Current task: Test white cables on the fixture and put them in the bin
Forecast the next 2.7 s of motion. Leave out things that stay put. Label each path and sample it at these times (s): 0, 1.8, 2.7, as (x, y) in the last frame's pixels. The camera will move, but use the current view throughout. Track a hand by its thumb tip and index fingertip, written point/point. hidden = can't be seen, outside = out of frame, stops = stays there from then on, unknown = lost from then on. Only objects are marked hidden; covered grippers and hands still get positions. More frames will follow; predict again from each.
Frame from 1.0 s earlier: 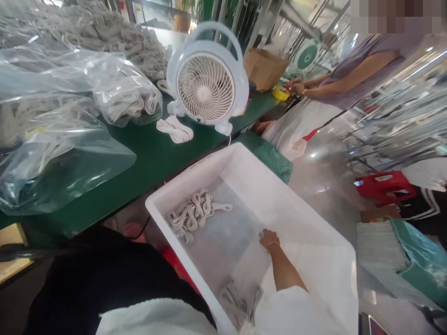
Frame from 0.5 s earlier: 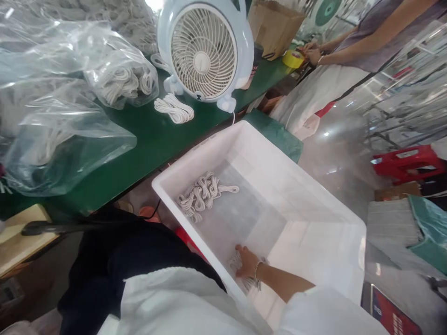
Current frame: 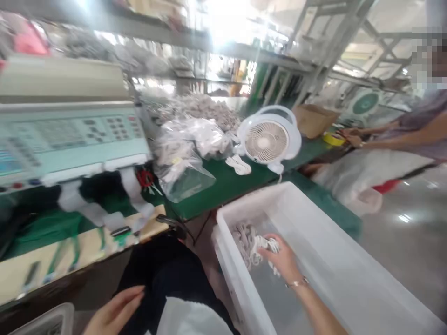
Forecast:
coiled white cable: (261, 246) (128, 279) (131, 261)
coiled white cable: (274, 249) (143, 258) (150, 248)
left hand: (150, 295)/(154, 285) (126, 266)/(129, 259) (112, 249)/(114, 259)
right hand: (259, 250)/(264, 242) (129, 261)/(135, 255) (130, 245)/(134, 240)

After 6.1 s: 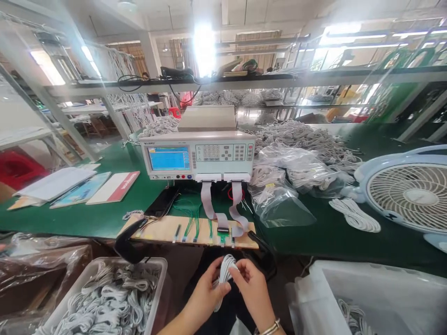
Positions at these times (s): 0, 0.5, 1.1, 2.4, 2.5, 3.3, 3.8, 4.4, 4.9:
coiled white cable: (225, 276) (239, 286) (237, 279) (225, 260) (228, 270) (241, 280) (227, 283) (229, 276) (226, 253)
left hand: (228, 278)/(227, 259) (229, 264)/(228, 267) (222, 250)/(220, 258) (217, 237)/(224, 251) (220, 243)/(224, 255) (229, 259)/(229, 260) (222, 252)/(228, 256) (216, 244)/(226, 250) (218, 235)/(228, 246)
right hand: (233, 268)/(233, 271) (234, 258)/(230, 256) (234, 255)/(231, 251) unknown

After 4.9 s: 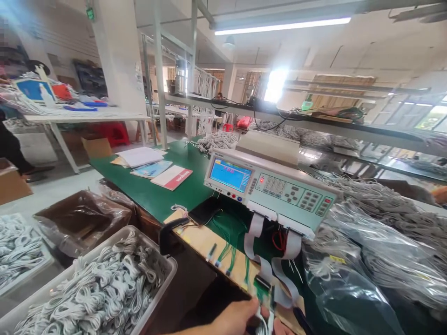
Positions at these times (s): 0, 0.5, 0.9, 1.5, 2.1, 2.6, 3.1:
coiled white cable: (263, 325) outside outside outside outside outside outside
left hand: (259, 293)/(266, 315) (259, 306)/(261, 320) (257, 314)/(255, 326) (256, 313)/(257, 322) (258, 313)/(260, 318) unknown

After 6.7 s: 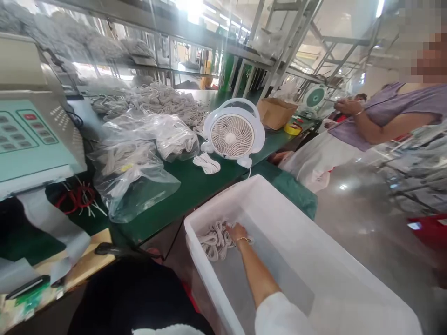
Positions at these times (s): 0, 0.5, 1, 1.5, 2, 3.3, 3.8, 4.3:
coiled white cable: hidden hidden (224, 240) outside outside (38, 329) outside outside
coiled white cable: (228, 233) (234, 252) (237, 242) outside outside (75, 326) hidden hidden
right hand: (232, 225)/(233, 225) (233, 246)/(233, 246) (225, 246)/(230, 233) (55, 317)/(71, 327) (39, 314)/(42, 310) (39, 301)/(48, 293) unknown

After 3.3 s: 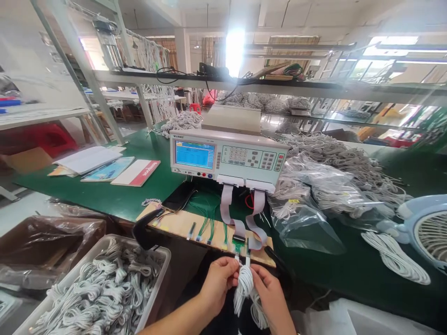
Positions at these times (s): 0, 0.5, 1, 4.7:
left hand: (238, 261)/(239, 268) (236, 247)/(244, 261) (234, 255)/(240, 268) (237, 257)/(236, 265)

